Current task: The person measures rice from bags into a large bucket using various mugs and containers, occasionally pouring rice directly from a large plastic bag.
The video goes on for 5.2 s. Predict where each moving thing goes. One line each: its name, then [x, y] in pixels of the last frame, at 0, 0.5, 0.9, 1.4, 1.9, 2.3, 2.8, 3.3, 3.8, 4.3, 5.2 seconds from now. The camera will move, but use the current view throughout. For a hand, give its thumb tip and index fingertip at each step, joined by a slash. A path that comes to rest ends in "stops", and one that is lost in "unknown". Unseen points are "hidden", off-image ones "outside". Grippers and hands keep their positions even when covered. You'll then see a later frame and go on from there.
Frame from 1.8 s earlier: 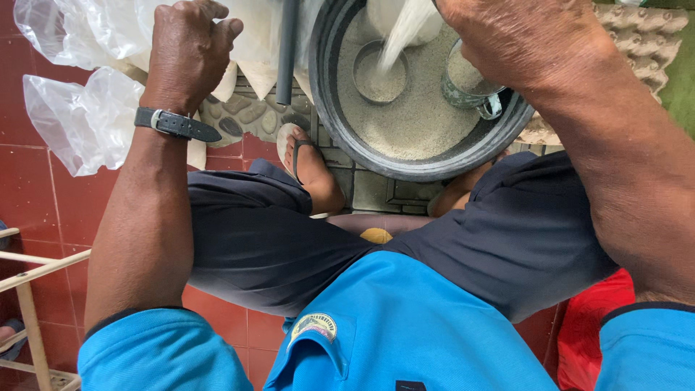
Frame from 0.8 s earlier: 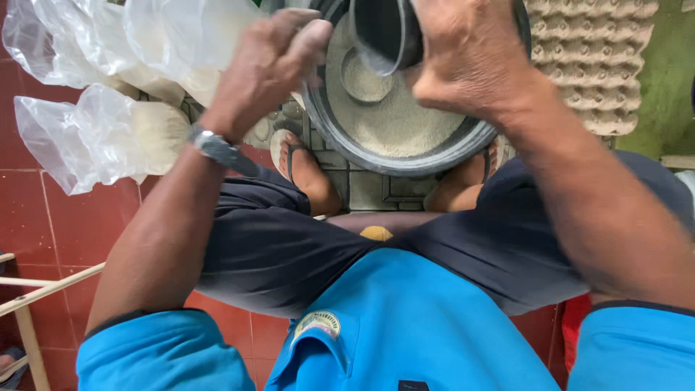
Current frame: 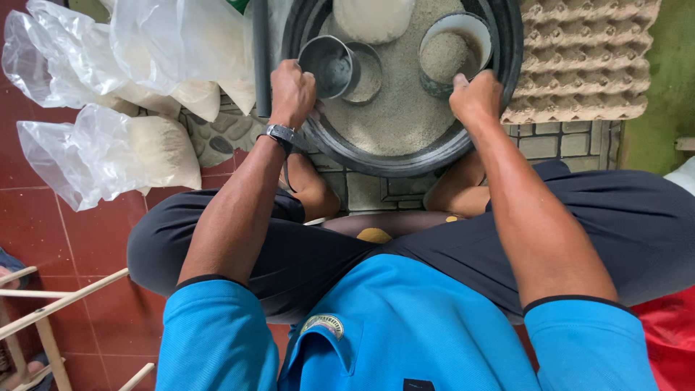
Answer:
tall dark metal measuring cup: [328, 67] [353, 119] [374, 132] [375, 127] [377, 125] [393, 122] [408, 118] stops
green and white patterned mug: [453, 54] [444, 57] [450, 41] [426, 99] [425, 102] [459, 62] [494, 65] [485, 89] [481, 81] [453, 95] [467, 83]
left hand: [305, 78]/[305, 99] [323, 116]/[322, 119] [357, 134]/[354, 137] [361, 129]/[362, 140] [362, 133]/[357, 134] [375, 126]/[377, 129] [396, 130]/[390, 132] [376, 108]/[370, 123] [201, 33]/[207, 39] [175, 44]/[176, 61] [160, 39]/[162, 75]
right hand: [458, 75]/[474, 86] [463, 66]/[467, 68] [441, 98]/[446, 90] [412, 134]/[422, 134] [450, 97]/[459, 102] [485, 55]/[507, 61] [493, 65]/[525, 76] [473, 80]/[501, 81] [482, 69]/[513, 50] [456, 85]/[490, 75] [463, 88]/[514, 74]

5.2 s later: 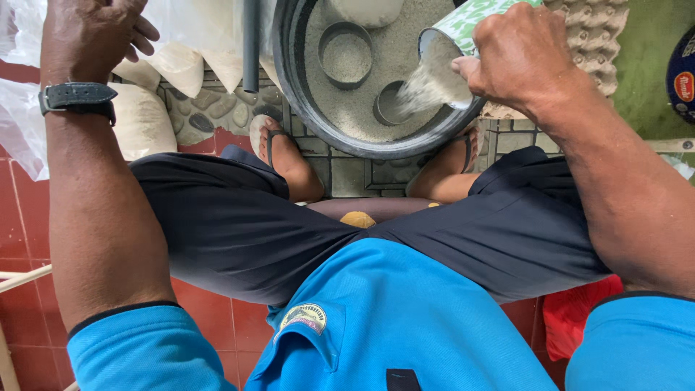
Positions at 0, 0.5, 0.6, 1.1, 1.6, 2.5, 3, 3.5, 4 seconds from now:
green and white patterned mug: [463, 46] [458, 44] [459, 44] [453, 39] [436, 34] [448, 28] [435, 26] stops
left hand: outside/[145, 27] outside/[135, 7] outside/[140, 30] [134, 2]/[141, 29] outside/[141, 29] [122, 18]/[142, 33] [131, 6]/[147, 34] [126, 10]/[145, 33] outside/[145, 20]
right hand: [454, 65]/[502, 54] [453, 65]/[495, 47] [453, 65]/[495, 45] [446, 69]/[487, 50] [433, 72]/[471, 56] [446, 64]/[482, 54] [435, 63]/[469, 50] [449, 65]/[469, 60] [466, 65]/[468, 59]

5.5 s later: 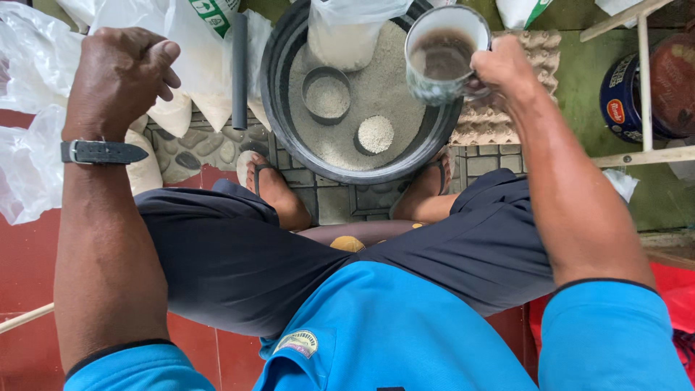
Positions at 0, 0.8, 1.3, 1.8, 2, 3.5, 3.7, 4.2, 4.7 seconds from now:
green and white patterned mug: [445, 54] [409, 62] [411, 66] [413, 63] [427, 57] [511, 83] stops
gray plastic pipe: [239, 72] [239, 72] [239, 72] [239, 72] [241, 75] [382, 93] [388, 98] [379, 106] [391, 131]
left hand: [172, 45]/[177, 54] [182, 51]/[184, 57] [227, 103]/[215, 121] [232, 108]/[220, 118] [238, 108]/[224, 120] [331, 134]/[337, 131] [343, 140]/[347, 137] [344, 144]/[346, 140] [354, 158]/[353, 153]
right hand: [480, 72]/[473, 73] [428, 68]/[427, 64] [424, 79]/[433, 80] [432, 80]/[440, 69] [456, 71]/[457, 66] [545, 102]/[536, 106] [504, 71]/[499, 73] [395, 99]/[400, 80] [418, 117]/[418, 112]

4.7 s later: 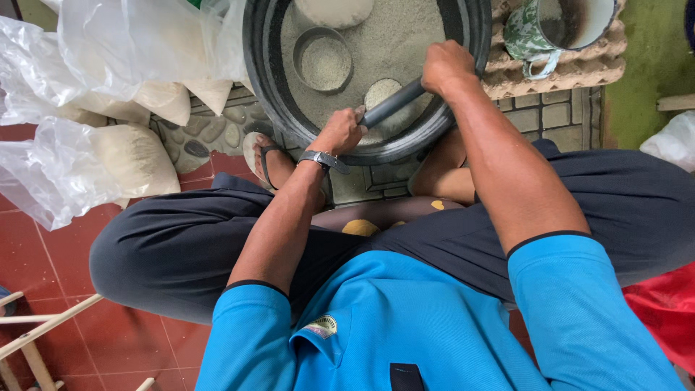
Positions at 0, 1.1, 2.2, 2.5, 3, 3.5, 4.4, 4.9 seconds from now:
tall dark metal measuring cup: [386, 100] [386, 100] [379, 98] [383, 76] [379, 66] [382, 71] [403, 41] [419, 26]
gray plastic pipe: [395, 101] [193, 57] stops
wide shallow metal cup: [324, 60] [324, 60] [324, 60] [324, 60] [324, 60] [324, 60] [325, 63] [341, 70]
left hand: [362, 130]/[361, 124] [229, 79]/[224, 67] [242, 68]/[252, 74] [343, 69]/[358, 89] [347, 48]/[368, 45] [357, 51]/[375, 54] [307, 70]/[302, 69] [324, 79]/[326, 78]

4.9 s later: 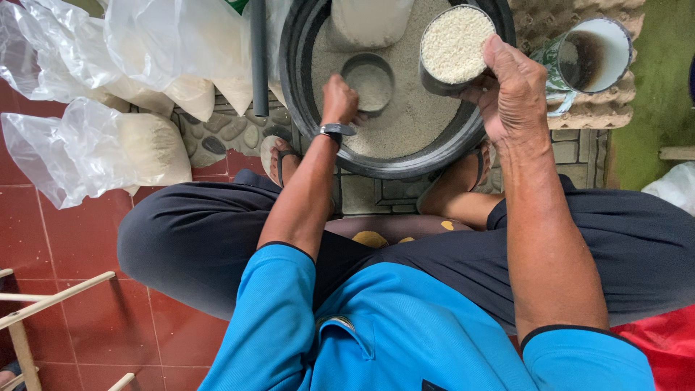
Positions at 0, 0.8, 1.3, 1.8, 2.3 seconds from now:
tall dark metal measuring cup: [456, 50] [462, 40] [443, 31] [443, 22] [452, 17]
left hand: [348, 90]/[350, 90] [327, 63]/[331, 61] [199, 28]/[200, 32] [169, 43]/[175, 43] [170, 44]/[174, 45]
right hand: [491, 42]/[477, 39] [490, 28]/[506, 64] [467, 20]/[488, 5] [471, 1]/[499, 37] outside/[487, 22]

